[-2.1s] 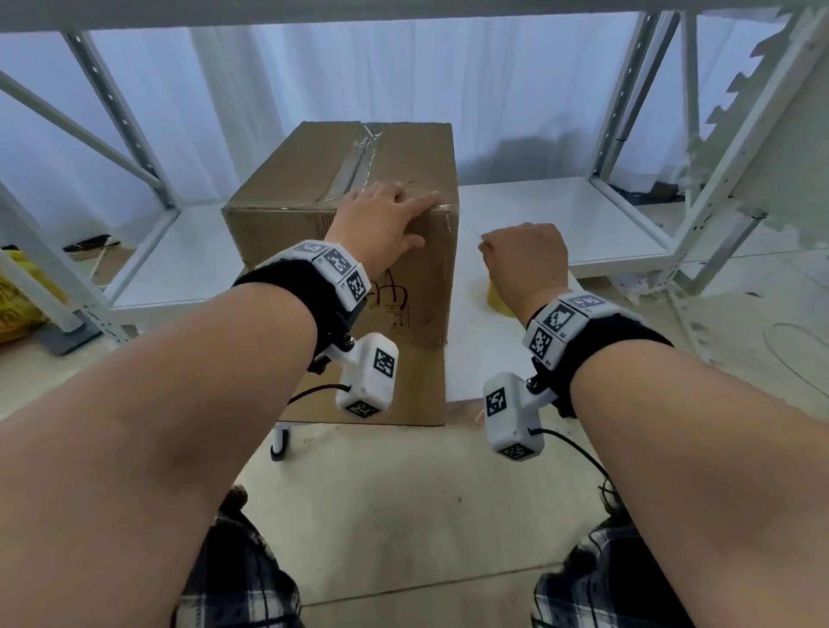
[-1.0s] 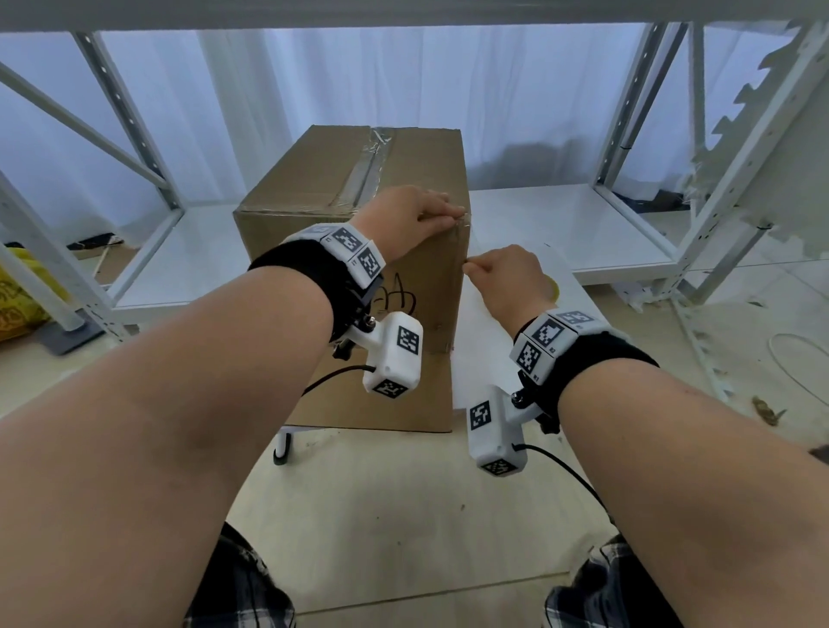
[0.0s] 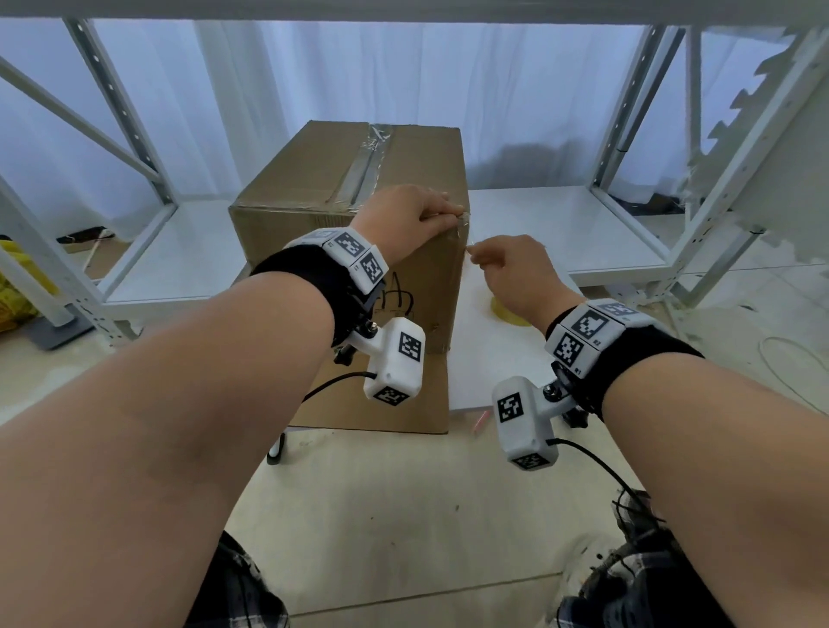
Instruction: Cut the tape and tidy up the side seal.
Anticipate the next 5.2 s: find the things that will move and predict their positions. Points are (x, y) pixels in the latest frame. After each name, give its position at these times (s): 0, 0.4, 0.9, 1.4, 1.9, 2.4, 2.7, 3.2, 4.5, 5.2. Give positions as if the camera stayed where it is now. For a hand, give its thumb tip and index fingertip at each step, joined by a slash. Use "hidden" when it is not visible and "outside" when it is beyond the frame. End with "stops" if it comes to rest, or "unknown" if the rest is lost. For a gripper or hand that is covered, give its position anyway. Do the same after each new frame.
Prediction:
left hand: (453, 216)/(462, 205) (460, 223)/(454, 204) (424, 235)/(430, 194) (428, 231)/(432, 192) (442, 228)/(435, 199) (418, 219)/(430, 194) (415, 218)/(429, 195) (435, 235)/(462, 217) (422, 222)/(430, 207) (451, 219)/(455, 216)
right hand: (493, 262)/(470, 250) (484, 238)/(477, 213) (456, 234)/(452, 239) (444, 237)/(446, 223) (440, 266)/(459, 279) (443, 225)/(467, 266) (429, 234)/(461, 251) (443, 236)/(446, 205) (442, 247)/(443, 212) (446, 229)/(450, 191)

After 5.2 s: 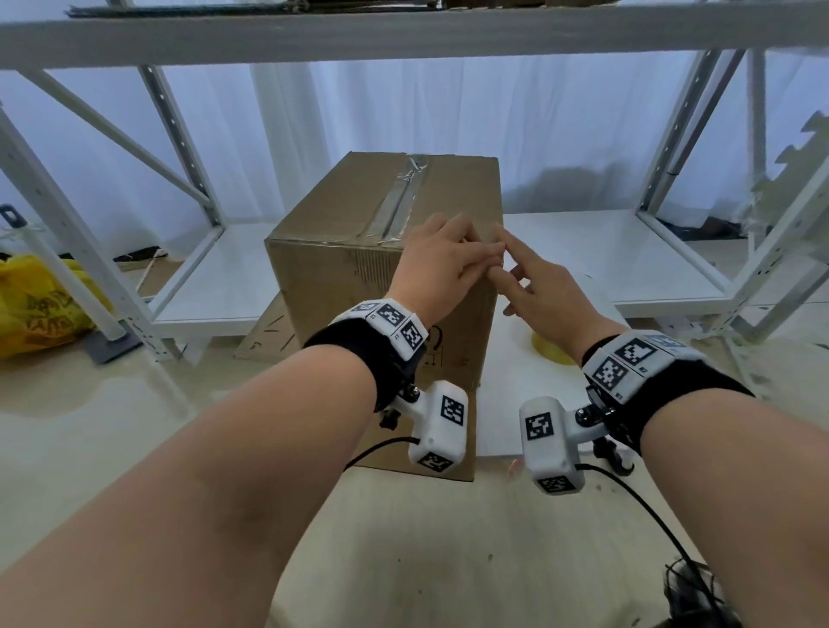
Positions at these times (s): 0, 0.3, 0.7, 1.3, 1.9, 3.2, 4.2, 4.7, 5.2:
brown cardboard carton: (391, 272) (391, 272) (397, 271) (353, 300) (328, 299) (280, 307) (290, 309) (265, 334) (291, 350)
left hand: (496, 258)/(500, 253) (456, 251)/(459, 243) (337, 224)/(315, 216) (229, 257)/(233, 260) (215, 266)/(242, 247) (260, 281)/(258, 244) (169, 246)/(129, 245) (93, 295)/(65, 304) (156, 311)/(107, 314)
right hand: (490, 266)/(494, 226) (479, 251)/(479, 236) (468, 301)/(479, 233) (438, 231)/(454, 265) (421, 244)/(445, 261) (352, 224)/(350, 240) (345, 243)/(392, 223) (321, 268)/(335, 241) (314, 276)/(372, 243)

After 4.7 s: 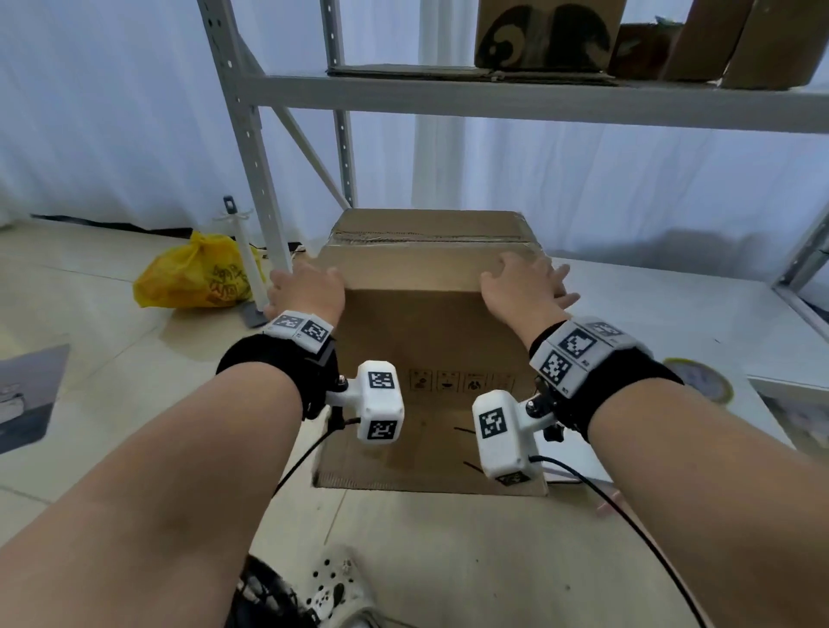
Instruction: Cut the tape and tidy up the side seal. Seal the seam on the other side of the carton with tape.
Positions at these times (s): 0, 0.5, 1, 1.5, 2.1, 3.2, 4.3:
brown cardboard carton: (434, 324) (459, 339) (444, 313) (451, 308) (457, 301) (520, 285) (541, 295)
yellowish packing tape roll: (694, 383) (694, 383) (694, 383) (694, 383) (694, 383) (685, 367) (577, 332)
left hand: (329, 271)/(303, 273) (377, 289)/(336, 285) (416, 267)/(417, 262) (426, 263)/(416, 248) (480, 297)/(444, 262) (623, 298)/(610, 264) (509, 285)/(516, 271)
right hand: (494, 281)/(503, 262) (494, 285)/(537, 269) (503, 263)/(505, 248) (489, 273)/(488, 261) (516, 274)/(512, 262) (706, 377)/(685, 362) (576, 275)/(595, 304)

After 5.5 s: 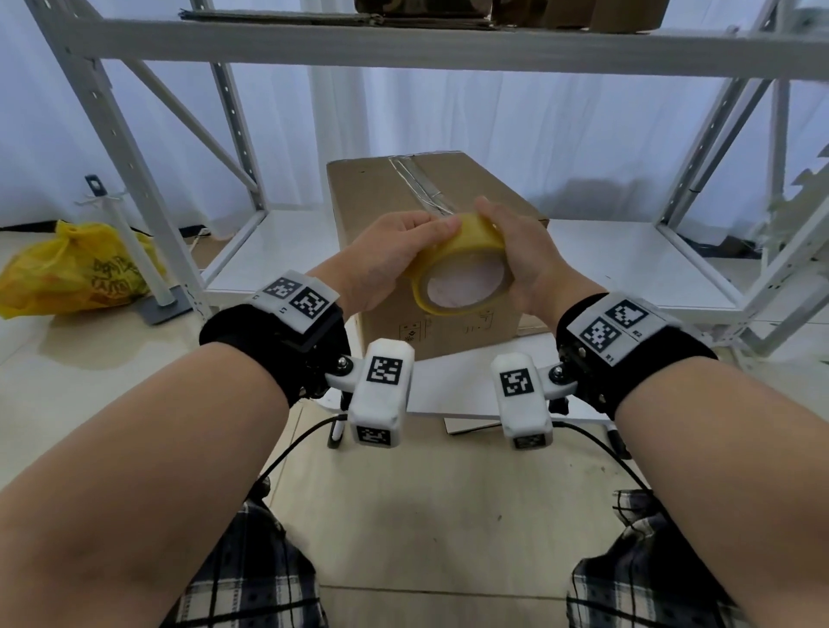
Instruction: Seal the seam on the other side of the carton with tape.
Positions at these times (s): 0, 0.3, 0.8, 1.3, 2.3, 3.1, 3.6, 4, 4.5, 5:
yellowish packing tape roll: (461, 265) (482, 242) (460, 234) (474, 243) (451, 271) (438, 287) (437, 278) (450, 264) (456, 286) (460, 272)
left hand: (461, 219)/(465, 242) (456, 208)/(465, 233) (426, 193)/(443, 194) (483, 250)/(464, 208) (449, 202)/(457, 236) (432, 197)/(441, 218) (426, 193)/(436, 219) (436, 187)/(454, 203) (438, 217)/(448, 226) (460, 211)/(472, 211)
right hand: (472, 196)/(472, 226) (502, 191)/(506, 218) (481, 180)/(468, 189) (493, 235)/(488, 229) (461, 206)/(457, 233) (444, 259)/(456, 257) (450, 244)/(463, 240) (480, 181)/(466, 218) (503, 171)/(473, 214) (485, 189)/(477, 227)

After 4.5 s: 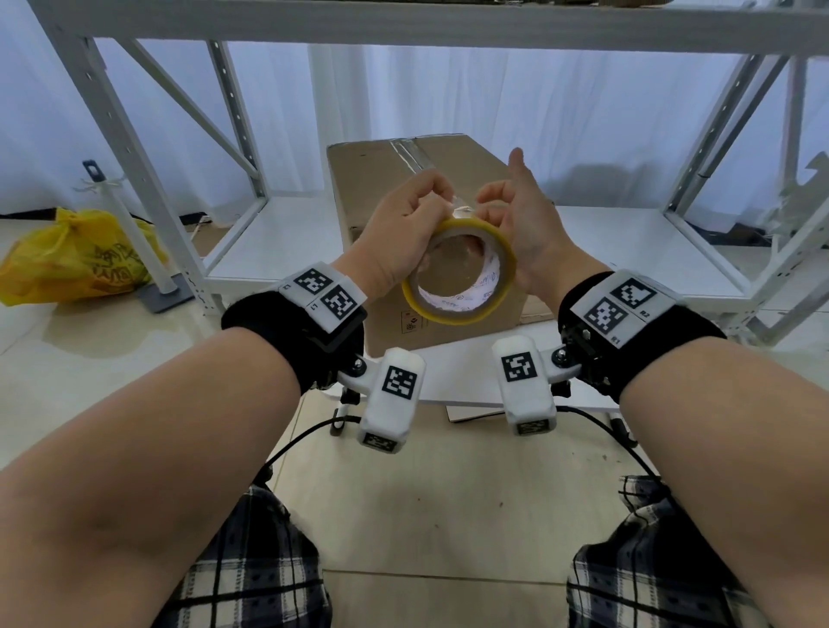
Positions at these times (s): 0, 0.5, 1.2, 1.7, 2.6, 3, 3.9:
yellowish packing tape roll: (459, 271) (462, 255) (463, 262) (466, 232) (470, 269) (471, 230) (461, 245)
left hand: (440, 201)/(451, 210) (463, 194)/(475, 194) (464, 206)/(464, 240) (440, 181)/(451, 198) (477, 207)/(454, 197) (455, 177)/(455, 195) (456, 187)/(460, 221)
right hand: (508, 152)/(477, 198) (489, 171)/(481, 211) (488, 181)/(492, 205) (500, 170)/(476, 172) (473, 175)/(458, 212) (512, 149)/(490, 179) (514, 163)/(506, 193)

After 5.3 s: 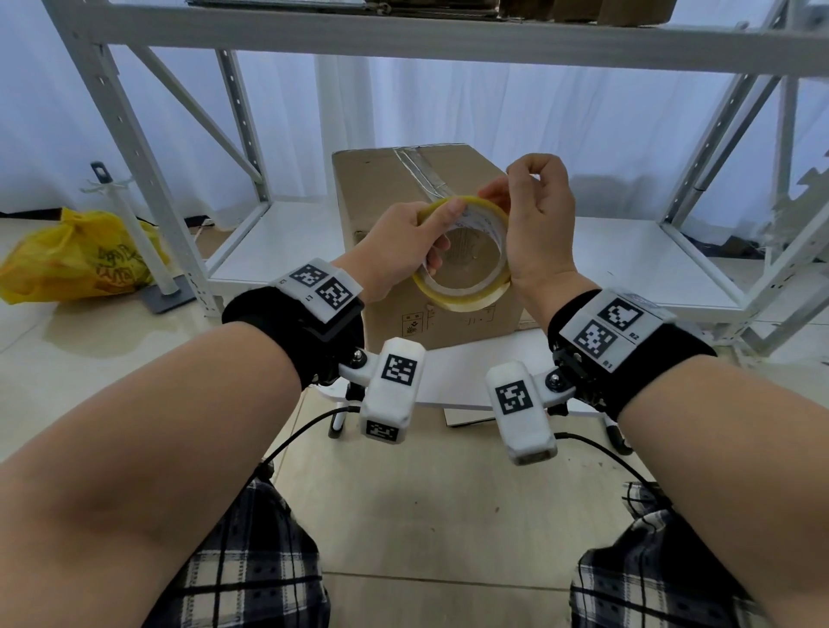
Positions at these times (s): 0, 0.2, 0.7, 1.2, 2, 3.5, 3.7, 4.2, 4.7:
yellowish packing tape roll: (464, 254) (460, 253) (461, 224) (498, 243) (497, 268) (491, 276) (491, 277) (491, 308) (513, 323)
left hand: (459, 196)/(457, 232) (457, 196)/(456, 230) (442, 170)/(453, 184) (454, 208)/(474, 212) (466, 255)/(457, 262) (460, 268)/(452, 282) (467, 272)/(451, 277) (452, 305)/(447, 306) (440, 282)/(436, 286)
right hand: (515, 164)/(510, 173) (515, 162)/(512, 171) (502, 165)/(479, 192) (488, 223)/(485, 234) (479, 262)/(492, 270) (468, 281)/(488, 279) (465, 282)/(484, 279) (456, 300)/(472, 295) (474, 279)/(475, 279)

